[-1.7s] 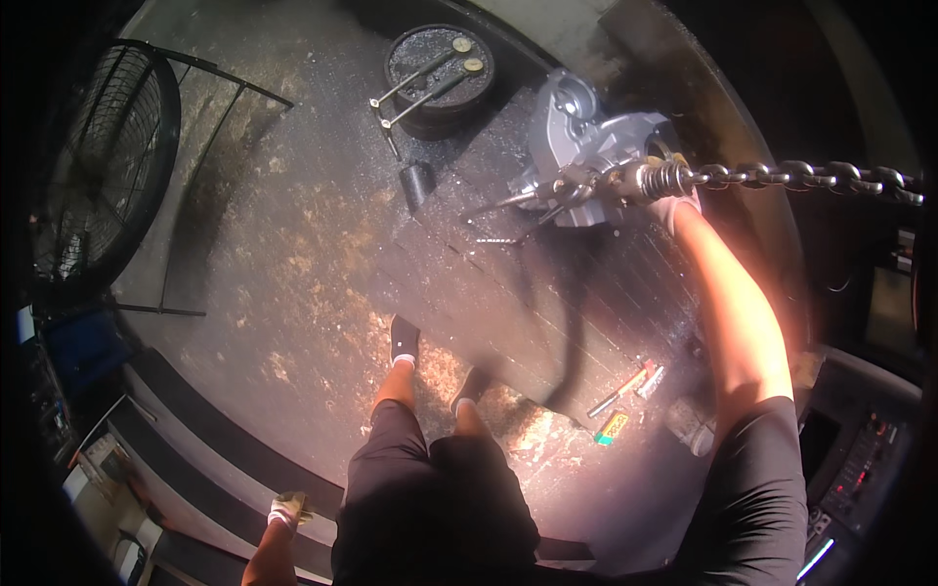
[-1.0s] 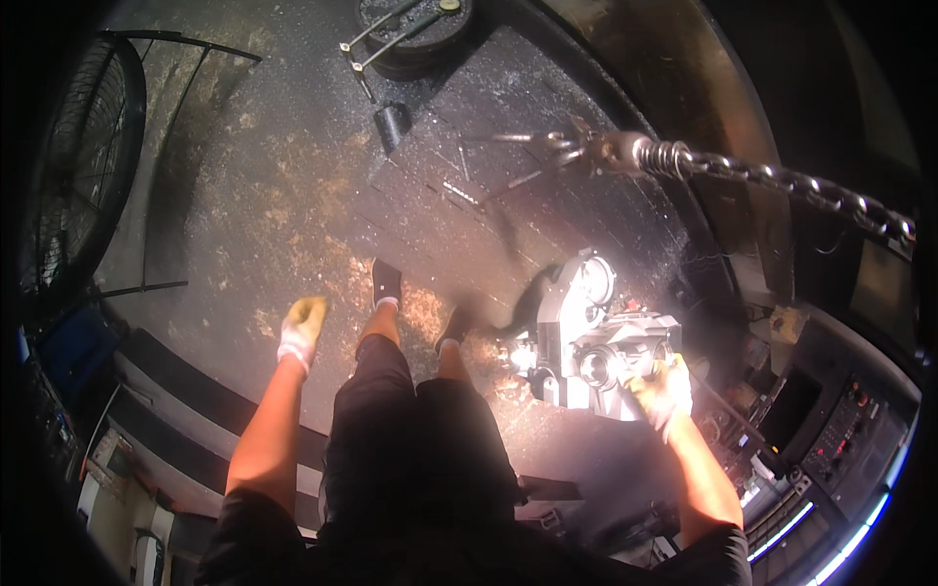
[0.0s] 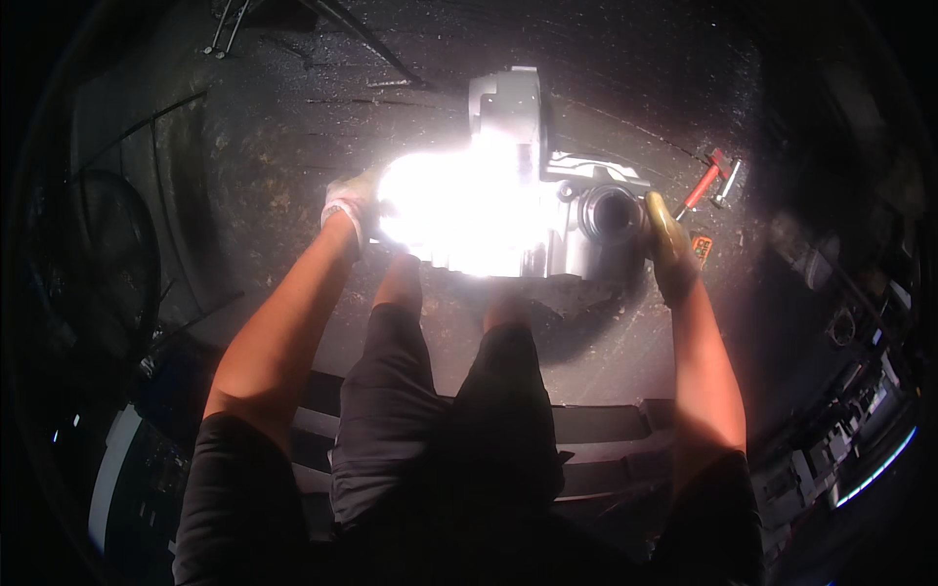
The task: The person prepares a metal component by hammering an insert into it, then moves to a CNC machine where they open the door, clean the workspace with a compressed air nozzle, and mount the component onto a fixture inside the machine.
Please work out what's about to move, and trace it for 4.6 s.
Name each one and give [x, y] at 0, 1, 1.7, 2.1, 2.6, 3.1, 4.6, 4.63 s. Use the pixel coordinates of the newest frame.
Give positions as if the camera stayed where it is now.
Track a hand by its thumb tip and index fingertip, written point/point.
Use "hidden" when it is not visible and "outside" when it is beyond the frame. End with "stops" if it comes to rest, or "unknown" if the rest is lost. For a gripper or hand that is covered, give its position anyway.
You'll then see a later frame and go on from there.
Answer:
silver metal gearbox casting: [501, 205] [503, 173] [508, 173] [501, 177] [518, 169] stops
left hand: [398, 185]/[388, 182] [387, 134]/[380, 135] [385, 138]/[383, 134] [384, 141]/[380, 133] [370, 131]/[358, 136] [276, 319]/[284, 330] unknown
right hand: [652, 210]/[634, 208] [626, 195]/[610, 200] [613, 206]/[618, 210] [601, 205]/[616, 204] [628, 197]/[630, 186] [684, 364]/[672, 370] unknown

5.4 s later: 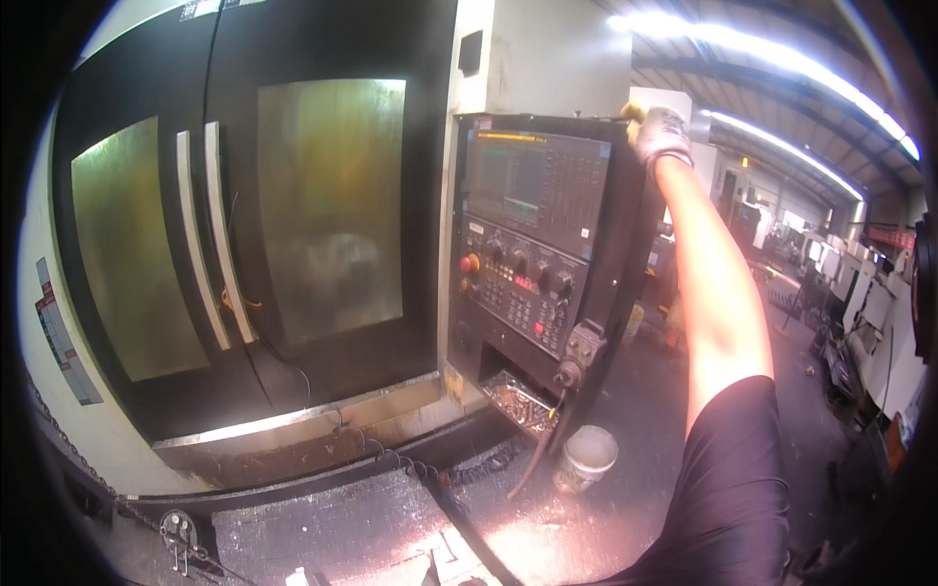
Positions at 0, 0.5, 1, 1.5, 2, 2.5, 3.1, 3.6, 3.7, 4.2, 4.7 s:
red-handled hammer: [434, 567] [434, 567] [434, 567] [434, 567] [434, 567] [434, 567] [457, 558] [377, 585] outside outside outside
small steel punch: [616, 117] [579, 298] [458, 527] [431, 582] outside outside outside outside stops
left hand: [316, 535]/[317, 536] [299, 559]/[302, 560] [402, 545]/[408, 541] [439, 585]/outside outside outside outside outside stops
right hand: [635, 124]/[629, 114] [614, 309]/[607, 285] [487, 518]/[473, 515] [437, 574]/[434, 574] outside [445, 574]/[461, 569] [469, 542]/[466, 541] [399, 584]/[404, 585] outside outside outside

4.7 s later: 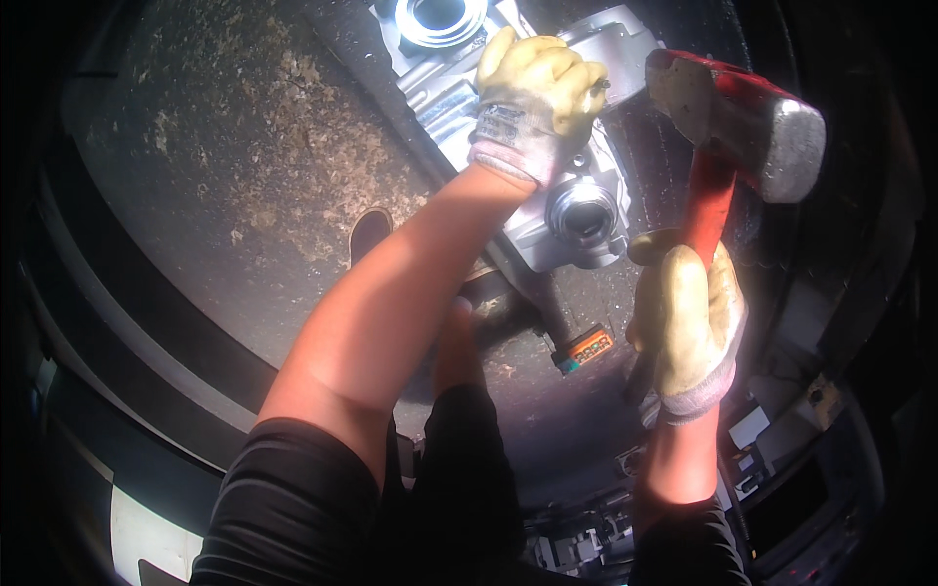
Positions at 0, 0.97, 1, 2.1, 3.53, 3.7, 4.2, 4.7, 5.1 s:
red-handled hammer: [711, 198] [637, 353] [628, 358] [642, 332] stops
small steel punch: [601, 85] [451, 165] [438, 184] hidden [703, 485] hidden hidden hidden hidden
left hand: [597, 94]/[597, 77] [445, 175]/[454, 152] [441, 190]/[451, 167] [567, 308]/[557, 308] [687, 497]/[690, 484] [751, 518]/[769, 497] [892, 374]/[896, 338] unknown
right hand: [668, 251]/[644, 245] [615, 361]/[601, 368] [607, 363]/[594, 371] [602, 352]/[608, 346] [707, 498]/[707, 479] [752, 508]/[756, 494] unknown

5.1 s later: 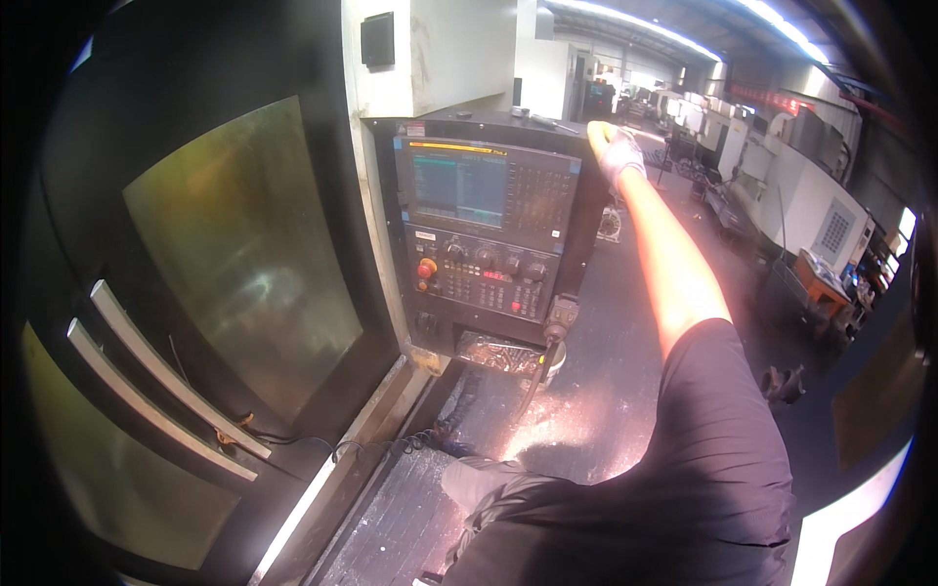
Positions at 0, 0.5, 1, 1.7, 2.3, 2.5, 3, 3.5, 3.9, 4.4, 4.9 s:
left sliding machine door with window: [117, 461] [117, 461] hidden [90, 482] hidden hidden hidden hidden hidden hidden hidden
right sliding machine door with window: [249, 264] [249, 264] [249, 264] [238, 298] [305, 252] [320, 235] [335, 228] [306, 217] stops
left hand: [341, 550]/[332, 551] [248, 532]/[237, 527] [124, 422]/[102, 425] [107, 446]/[101, 455] unknown
right hand: [593, 125]/[594, 127] [440, 324]/[434, 318] [228, 426]/[215, 407] [204, 424]/[202, 421] [273, 292]/[276, 294] [295, 263]/[304, 264] [333, 249]/[342, 245] [414, 327]/[424, 334] [422, 254]/[453, 268] [426, 242]/[422, 271] [419, 329]/[419, 344]

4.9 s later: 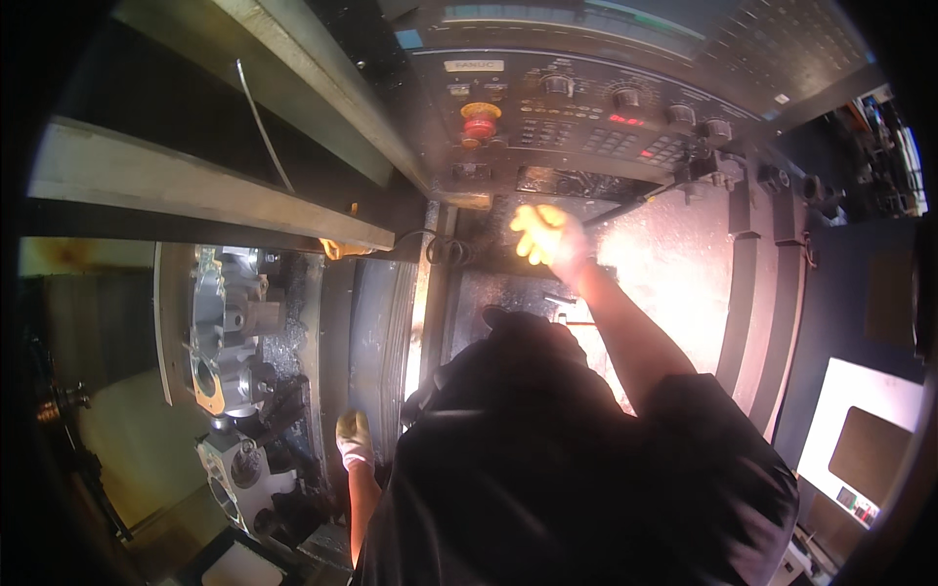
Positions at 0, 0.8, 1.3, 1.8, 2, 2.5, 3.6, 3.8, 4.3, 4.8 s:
long steel socket wrench: hidden hidden hidden hidden hidden hidden [400, 279] [362, 328] [344, 311] [314, 315]
left hand: [358, 415]/[355, 412] [398, 449]/[394, 452] [412, 428]/[410, 432] [420, 386]/[420, 392] [430, 393]/[431, 402] [395, 382]/[381, 388] [410, 321]/[375, 310] [386, 348]/[387, 351] [328, 377]/[318, 378] [488, 431]/[500, 429]
right hand: [520, 208]/[520, 224] [538, 134]/[523, 156] [544, 104]/[532, 121] [536, 127]/[528, 137] [526, 131]/[521, 146] [556, 117]/[562, 120] [422, 256]/[416, 252] [350, 317]/[344, 321] [363, 302]/[375, 286] [325, 309]/[338, 300]

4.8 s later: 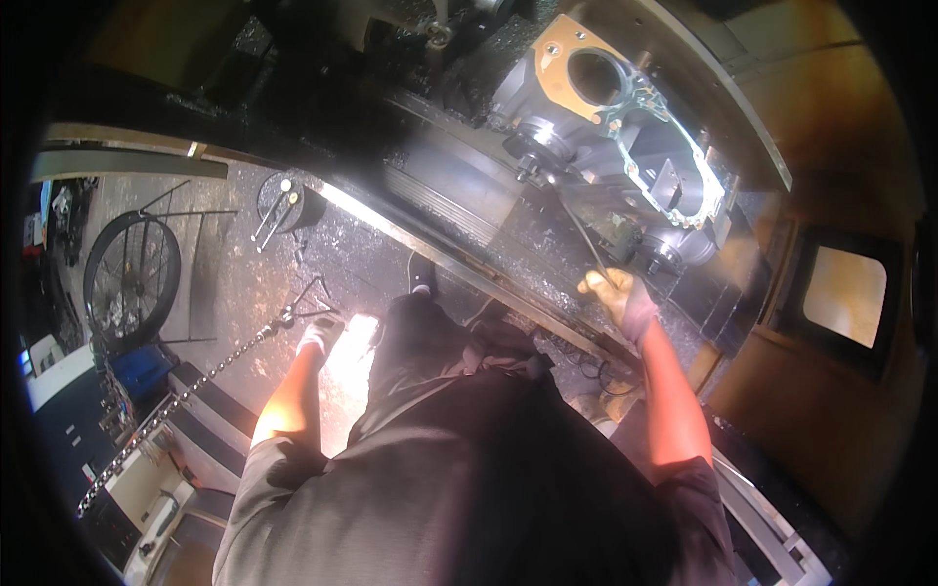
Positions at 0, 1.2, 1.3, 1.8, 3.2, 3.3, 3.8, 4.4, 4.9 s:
long steel socket wrench: [586, 242] [586, 253] [607, 254] [691, 318] [693, 327] [693, 324] [684, 281] [460, 222] [392, 119]
left hand: [341, 324]/[339, 331] [333, 373]/[334, 377] [337, 343]/[340, 349] [372, 243]/[371, 241] [604, 154]/[620, 115] [606, 155]/[622, 117] [601, 154]/[621, 113] [491, 257]/[506, 256] [401, 126]/[402, 147]
right hand: [590, 276]/[586, 286] [566, 280]/[578, 305] [605, 291]/[614, 315] [734, 346]/[720, 349] [715, 362]/[724, 368] [718, 362]/[724, 365] [697, 313]/[703, 319] [507, 271]/[495, 266] [541, 344]/[547, 336]

